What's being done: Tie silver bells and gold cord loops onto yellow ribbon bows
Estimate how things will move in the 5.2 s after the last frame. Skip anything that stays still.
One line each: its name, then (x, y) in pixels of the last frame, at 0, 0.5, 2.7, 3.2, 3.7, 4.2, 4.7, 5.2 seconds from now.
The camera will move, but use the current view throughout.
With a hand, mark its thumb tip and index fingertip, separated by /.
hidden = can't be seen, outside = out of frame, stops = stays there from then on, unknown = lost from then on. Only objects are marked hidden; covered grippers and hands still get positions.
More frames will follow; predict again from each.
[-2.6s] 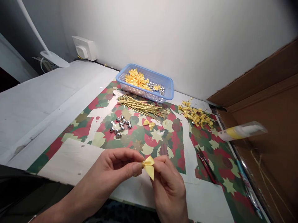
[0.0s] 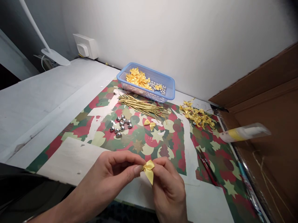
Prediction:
yellow ribbon bow: (149, 170) (149, 171) (140, 157) (134, 159) (134, 156) stops
small silver bell: hidden hidden hidden hidden hidden (132, 156) (138, 166) (137, 168)
left hand: (146, 163)/(151, 162) (148, 164)/(152, 163) (136, 152)/(139, 153) (127, 151)/(135, 156) (116, 136)/(121, 139) (134, 157)/(133, 153) (130, 167)/(141, 169) (130, 171)/(138, 194)

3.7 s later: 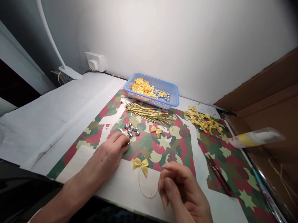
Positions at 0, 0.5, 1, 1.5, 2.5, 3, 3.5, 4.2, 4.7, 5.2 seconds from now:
yellow ribbon bow: (141, 165) (141, 165) (141, 165) (141, 165) hidden hidden hidden (143, 175) (148, 171) (154, 178)
small silver bell: hidden (142, 163) (148, 173) (148, 175) (148, 180) (148, 176) (145, 175) (138, 175) (142, 181) (146, 188)
needle with yellow thread: (149, 196) hidden hidden hidden (149, 176) (154, 172) (160, 168) (192, 164) (184, 168) hidden
left hand: (125, 143)/(130, 147) (144, 165)/(143, 160) (140, 174)/(152, 177) (142, 178)/(151, 202) (139, 179)/(157, 160) (139, 176)/(158, 156) (142, 177)/(153, 168) (136, 174)/(143, 176) (139, 171)/(146, 169) (146, 172)/(153, 178)
right hand: (169, 174)/(161, 169) (150, 176)/(143, 183) (153, 174)/(147, 167) (155, 172)/(147, 174) (151, 172)/(147, 166) (150, 165)/(150, 170) (172, 161)/(171, 160) (249, 158)/(269, 148) (226, 158)/(243, 147) (164, 177)/(152, 174)

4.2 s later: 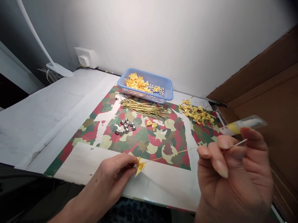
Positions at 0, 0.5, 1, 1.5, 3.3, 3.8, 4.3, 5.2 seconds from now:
yellow ribbon bow: (140, 166) (144, 162) (151, 168) (159, 182) (128, 132) (123, 129) (121, 126) (109, 125)
small silver bell: (136, 166) (139, 170) (143, 176) (148, 183) (147, 170) (137, 156) (128, 148) (140, 154)
needle with yellow thread: (184, 151) (176, 154) hidden hidden hidden hidden (144, 155) (128, 144)
left hand: (133, 165)/(140, 167) (136, 163)/(143, 160) (143, 163)/(150, 168) (149, 155)/(159, 164) (126, 129)/(122, 133) (120, 129)/(119, 129) (117, 126)/(118, 126) (107, 127)/(107, 123)
right hand: (231, 140)/(247, 129) (212, 142)/(226, 130) (159, 165)/(149, 164) (168, 173)/(160, 181) unknown

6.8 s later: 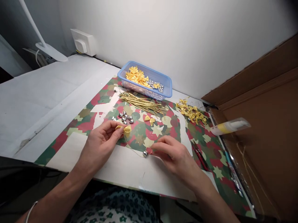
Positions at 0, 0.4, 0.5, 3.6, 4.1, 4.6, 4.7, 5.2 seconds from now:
yellow ribbon bow: (125, 130) (123, 129) (123, 129) (153, 142) (156, 154) (154, 151) (154, 150) (152, 152)
small silver bell: (145, 154) (155, 153) (158, 148) (149, 144) (152, 159) (149, 155) (149, 155) (146, 156)
needle with yellow thread: (136, 151) (143, 145) (145, 141) hidden hidden hidden (161, 161) hidden
left hand: (126, 126)/(126, 127) (124, 125)/(124, 128) (124, 125)/(123, 127) (152, 134)/(150, 142) (155, 142)/(157, 151) (152, 142)/(153, 148) stops
right hand: (157, 149)/(151, 153) (175, 143)/(175, 151) (179, 141)/(178, 148) unknown

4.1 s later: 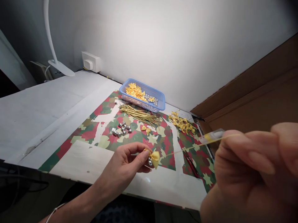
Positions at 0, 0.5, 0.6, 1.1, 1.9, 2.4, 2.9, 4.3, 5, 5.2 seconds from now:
yellow ribbon bow: (154, 157) (151, 155) (151, 155) (150, 157) (148, 158) (147, 159) (147, 156) (147, 152) stops
left hand: (153, 147)/(154, 156) (150, 148)/(151, 153) (150, 148)/(151, 153) (148, 149)/(150, 155) (147, 151)/(148, 159) (145, 151)/(148, 158) (144, 155)/(151, 154) (139, 155)/(148, 151) (137, 152)/(143, 147) (138, 153)/(145, 149)

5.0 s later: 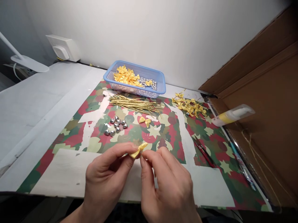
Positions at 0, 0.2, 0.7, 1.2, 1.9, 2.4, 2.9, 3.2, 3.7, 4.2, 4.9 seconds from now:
yellow ribbon bow: (139, 151) (140, 154) (138, 150) (143, 155) (149, 162) (152, 166) (150, 159) (152, 167) stops
small silver bell: hidden hidden hidden (141, 162) (141, 172) (144, 177) (141, 177) (140, 177) (144, 171) (148, 171) (147, 170)
needle with yellow thread: hidden hidden (142, 159) (138, 170) (142, 177) (174, 150) (172, 154) (177, 153) (182, 151) (173, 161) hidden
left hand: (132, 154)/(137, 150) (133, 155)/(139, 153) (135, 152)/(137, 149) (138, 151)/(137, 151) (145, 154)/(146, 160) (151, 158)/(150, 166) (149, 151)/(148, 158) (151, 158)/(149, 166) (150, 159)/(147, 167) (151, 157)/(150, 165) (153, 168)/(147, 151)
right hand: (149, 159)/(140, 162) (150, 157)/(140, 160) (147, 163)/(142, 152) (145, 154)/(150, 138) (155, 158)/(155, 170) (185, 147)/(184, 138) (197, 135)/(200, 147) (205, 134)/(208, 142) (211, 136)/(218, 143) (188, 148)/(188, 146) (157, 161)/(156, 177)

